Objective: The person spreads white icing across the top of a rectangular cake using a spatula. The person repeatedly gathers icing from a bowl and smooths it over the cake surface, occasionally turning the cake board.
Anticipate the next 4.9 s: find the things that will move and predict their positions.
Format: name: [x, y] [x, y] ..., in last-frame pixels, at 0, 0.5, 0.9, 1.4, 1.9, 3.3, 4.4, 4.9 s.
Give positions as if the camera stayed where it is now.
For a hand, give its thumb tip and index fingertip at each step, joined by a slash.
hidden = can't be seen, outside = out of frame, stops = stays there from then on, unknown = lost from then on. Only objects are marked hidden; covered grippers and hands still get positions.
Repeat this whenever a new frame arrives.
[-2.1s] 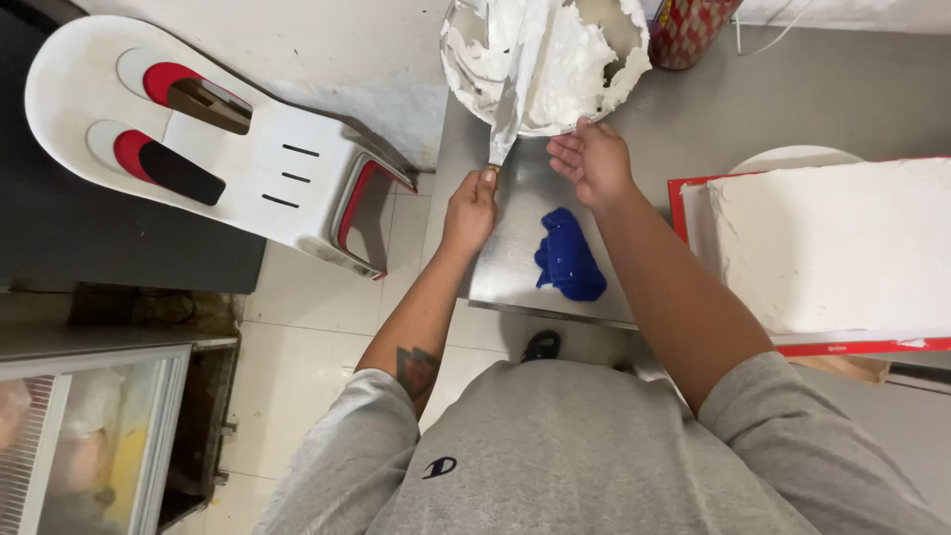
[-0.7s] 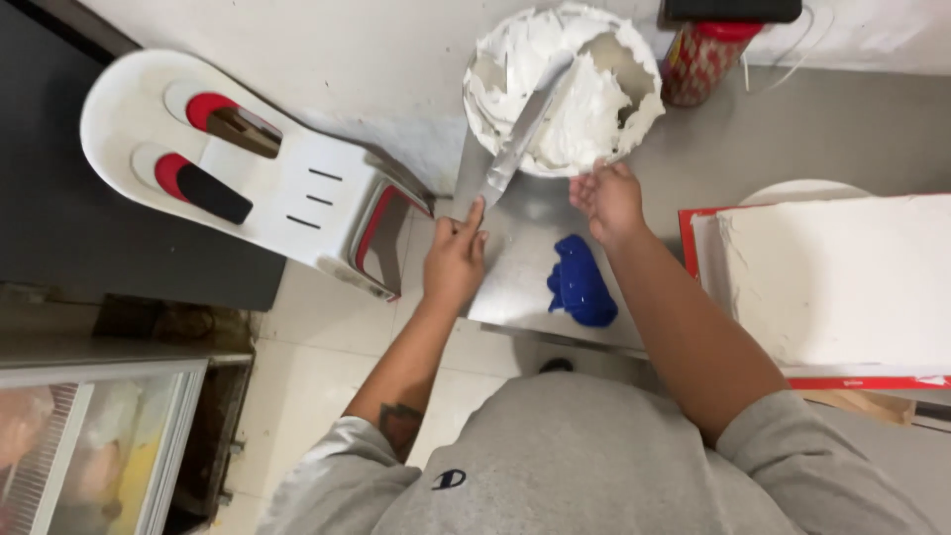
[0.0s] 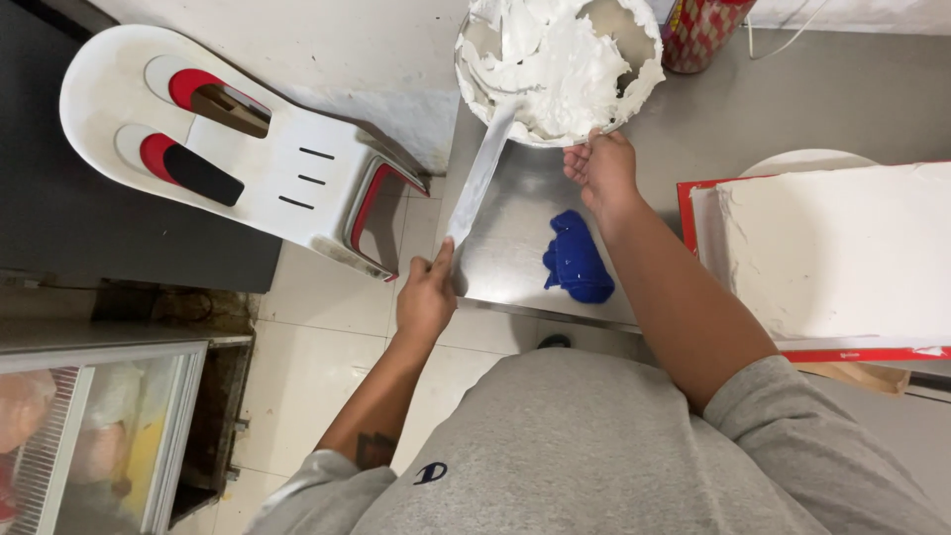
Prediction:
metal icing spatula with wooden handle: [473, 196] [448, 174] [496, 176] [485, 206] [494, 255] [601, 156] [869, 104] [853, 79]
white iced rectangular cake on red board: [847, 256] [847, 256] [847, 256] [847, 256] [847, 256] [847, 256] [816, 210] [853, 203]
round white cake turntable: [808, 162] [808, 162] [808, 162] [808, 162] [808, 162] [808, 162] hidden [776, 149]
left hand: [447, 275]/[451, 240] [438, 265]/[437, 237] [480, 234]/[490, 233] [462, 256]/[473, 265] [476, 291]/[481, 306] [563, 243]/[568, 197] [802, 127]/[834, 112] [786, 106]/[817, 87]
right hand: [595, 129]/[582, 131] [599, 131]/[590, 137] [595, 132]/[588, 135] [593, 126]/[583, 118] [586, 114]/[578, 118] [689, 243]/[668, 241] [941, 289]/[933, 276] [869, 332]/[843, 316]

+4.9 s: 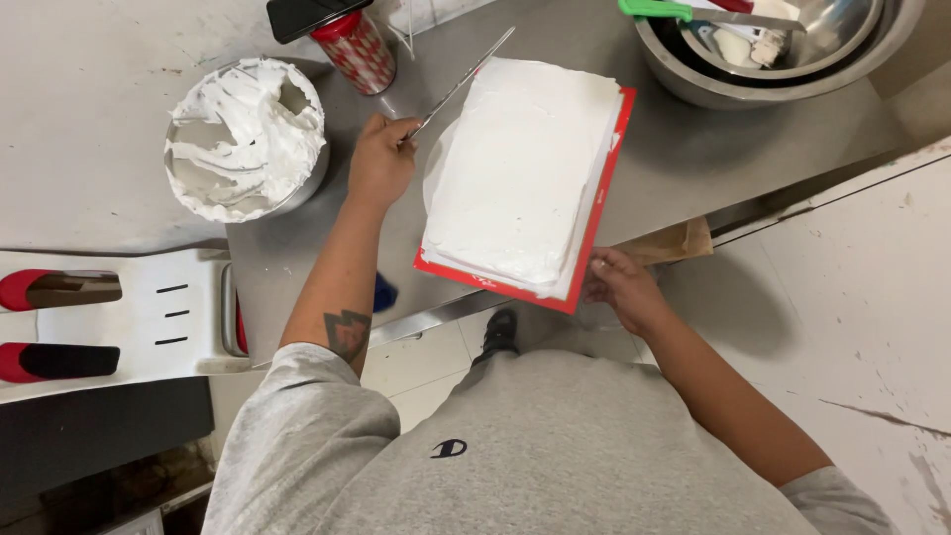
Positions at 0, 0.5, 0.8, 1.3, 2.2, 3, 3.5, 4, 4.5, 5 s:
metal icing spatula with wooden handle: [438, 107] [438, 105] [436, 106] [437, 154] [394, 162] [396, 143] [269, 165] [237, 195] [235, 186] [392, 137]
white iced rectangular cake on red board: [523, 175] [527, 174] [522, 173] [523, 174] [529, 177] [530, 176] [543, 173] stops
round white cake turntable: [434, 171] [437, 173] [431, 176] [435, 194] stops
left hand: [412, 143]/[419, 123] [409, 142]/[418, 124] [409, 147]/[419, 127] [404, 195]/[419, 176] [374, 204]/[384, 184] [379, 186]/[385, 163] [238, 211]/[243, 171] [219, 224]/[227, 197] [212, 221]/[218, 192] [360, 173]/[377, 145]
right hand: [595, 259]/[580, 255] [599, 257]/[586, 254] [599, 255]/[585, 250] [603, 250]/[589, 245] [621, 244]/[607, 236] [620, 246]/[607, 238] [628, 242]/[615, 231] stops

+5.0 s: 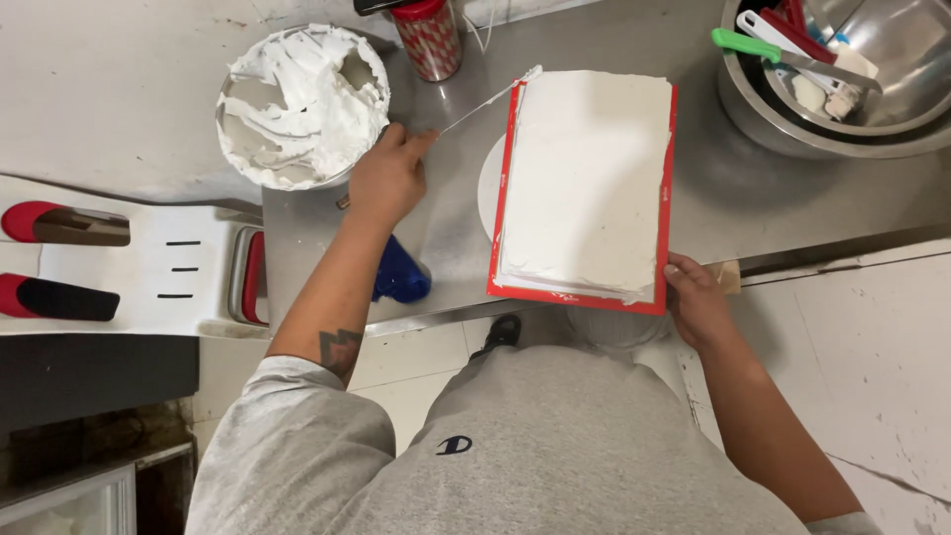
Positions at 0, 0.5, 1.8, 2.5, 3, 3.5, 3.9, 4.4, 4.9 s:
metal icing spatula with wooden handle: [452, 126] [455, 125] [481, 122] [492, 108] [512, 106] [524, 209] [482, 113] [462, 110] [477, 134]
round white cake turntable: [489, 189] [489, 189] [489, 189] [491, 191] [490, 194] [491, 202] [498, 236] [530, 263] [532, 265]
left hand: [414, 158]/[435, 132] [422, 158]/[445, 130] [443, 158]/[470, 134] [454, 144]/[475, 121] [468, 138]/[494, 120] [468, 236]/[501, 223] [438, 154]/[457, 135] [429, 147]/[449, 125] [443, 175]/[465, 147]
right hand: [669, 266]/[655, 256] [669, 266]/[654, 256] [667, 262]/[652, 254] [677, 268]/[660, 255] [674, 280]/[657, 267] [679, 274]/[662, 263] [672, 282]/[659, 265] [646, 293]/[633, 277] [647, 289]/[633, 271]

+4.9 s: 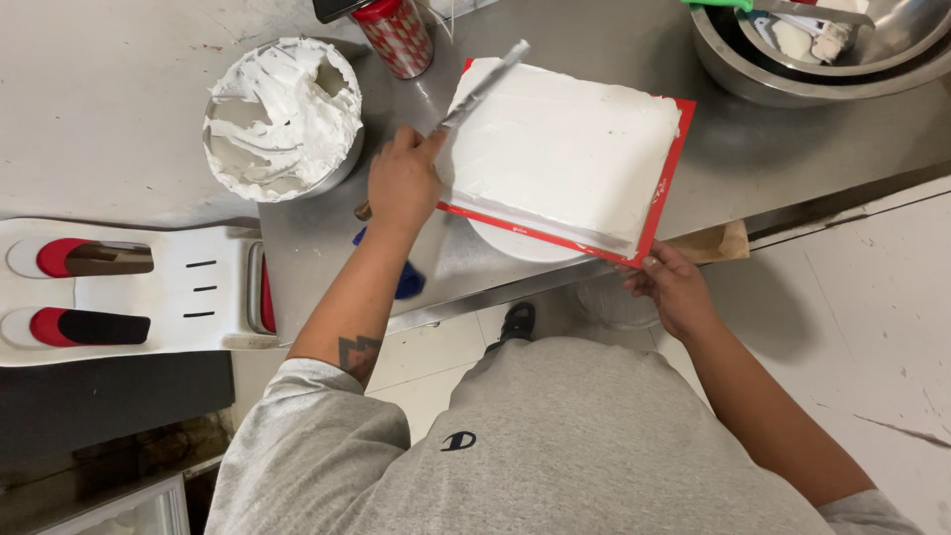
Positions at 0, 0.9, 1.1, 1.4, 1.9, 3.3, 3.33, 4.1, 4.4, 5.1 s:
metal icing spatula with wooden handle: [455, 117] [435, 133] [435, 142] [476, 180] [432, 173] [409, 158] [409, 158] [442, 172] [421, 153] [462, 227]
white iced rectangular cake on red board: [562, 155] [550, 151] [552, 150] [556, 144] [551, 137] [553, 155] stops
round white cake turntable: [523, 244] [530, 241] [529, 239] [529, 239] [530, 231] [630, 126] stops
left hand: [425, 163]/[444, 132] [401, 183]/[421, 155] [409, 187]/[425, 160] [447, 227]/[466, 199] [401, 225]/[412, 204] [392, 205]/[398, 182] [394, 205]/[399, 183] [424, 220]/[436, 191] [397, 204]/[410, 178] [426, 270]/[450, 245]
right hand: [647, 257]/[632, 240] [654, 248]/[646, 221] [652, 247]/[646, 222] [649, 248]/[644, 221] [657, 231]/[652, 207] [681, 218]/[658, 222] stops

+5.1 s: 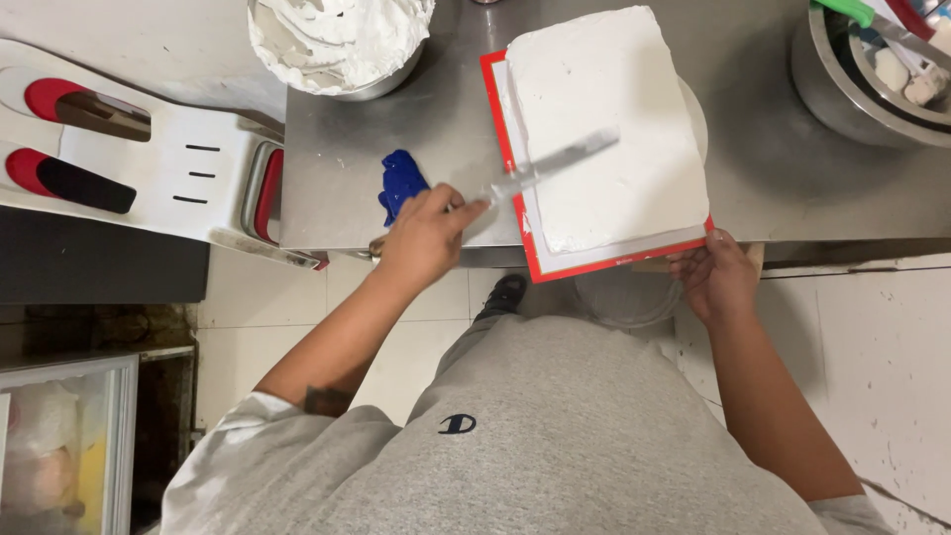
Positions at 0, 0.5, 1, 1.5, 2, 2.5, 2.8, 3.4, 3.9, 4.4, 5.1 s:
metal icing spatula with wooden handle: [502, 189] [478, 98] [516, 218] [521, 69] [560, 51] [581, 79] [572, 153] [556, 125] [566, 212] [556, 164] [570, 125]
white iced rectangular cake on red board: [603, 134] [604, 134] [603, 130] [584, 140] [577, 135] [580, 136] [578, 138] [576, 135] [572, 139] [573, 137] [581, 145]
round white cake turntable: [695, 122] [695, 122] [695, 122] [679, 166] [666, 170] [668, 169] [668, 169] [678, 144] [672, 132] [671, 116] [643, 66]
left hand: [452, 225]/[485, 205] [440, 137]/[464, 113] [462, 244]/[492, 231] [466, 108]/[494, 89] [511, 76]/[544, 60] [531, 100]/[566, 89] [513, 168]/[554, 162] [499, 149]/[540, 137] [504, 232]/[541, 223] [498, 194]/[539, 178] [517, 154]/[553, 138]
right hand: [717, 233]/[691, 230] [717, 234]/[692, 230] [716, 230]/[690, 227] [631, 281]/[614, 269] [608, 283]/[587, 275] [610, 282]/[591, 276] [617, 280]/[598, 272] [652, 255]/[633, 251] [668, 243]/[651, 240] [686, 228]/[669, 226] [659, 249]/[642, 245]

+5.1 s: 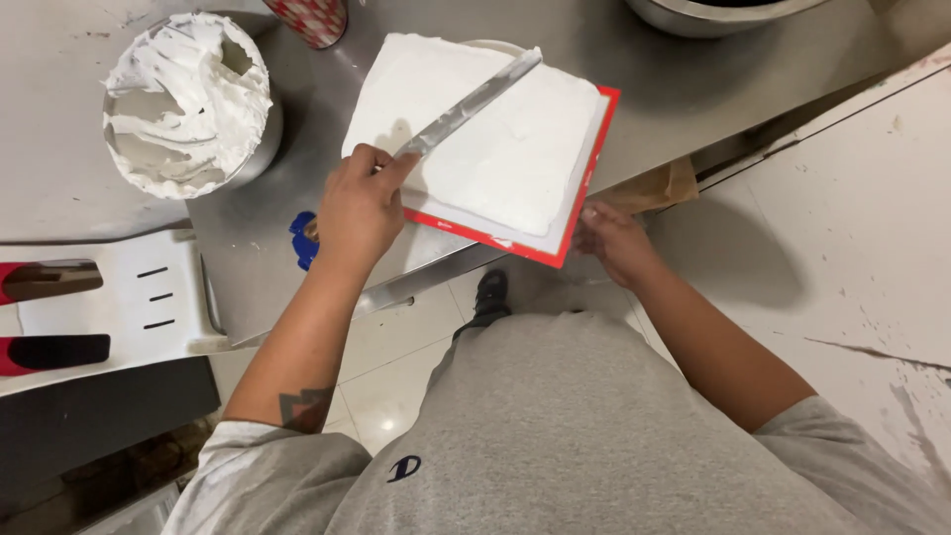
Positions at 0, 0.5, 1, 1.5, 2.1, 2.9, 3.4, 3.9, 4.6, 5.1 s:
metal icing spatula with wooden handle: [426, 140] [451, 110] [512, 170] [493, 206] [319, 206] [240, 201] [376, 43] [520, 44] hidden hidden
white iced rectangular cake on red board: [475, 141] [474, 137] [477, 134] [472, 128] [455, 122] [440, 144] [430, 140] [437, 151] [436, 159] [438, 168]
round white cake turntable: [493, 48] [483, 45] [485, 46] hidden hidden [519, 112] [528, 141] stops
left hand: [390, 184]/[414, 158] [423, 151]/[446, 123] [471, 207]/[502, 185] [454, 250]/[487, 222] [293, 260]/[296, 235] [215, 244]/[218, 214] [310, 61]/[356, 59] [486, 4]/[486, 6] [486, 46]/[491, 41] [487, 71]/[498, 61]
right hand: [588, 210]/[573, 211] [592, 211]/[574, 210] [599, 203]/[581, 200] [614, 183]/[597, 174] [582, 202]/[569, 197] [564, 220]/[553, 211] [514, 264]/[505, 262] [513, 263]/[501, 265] [517, 260]/[505, 262] [519, 258]/[506, 262]

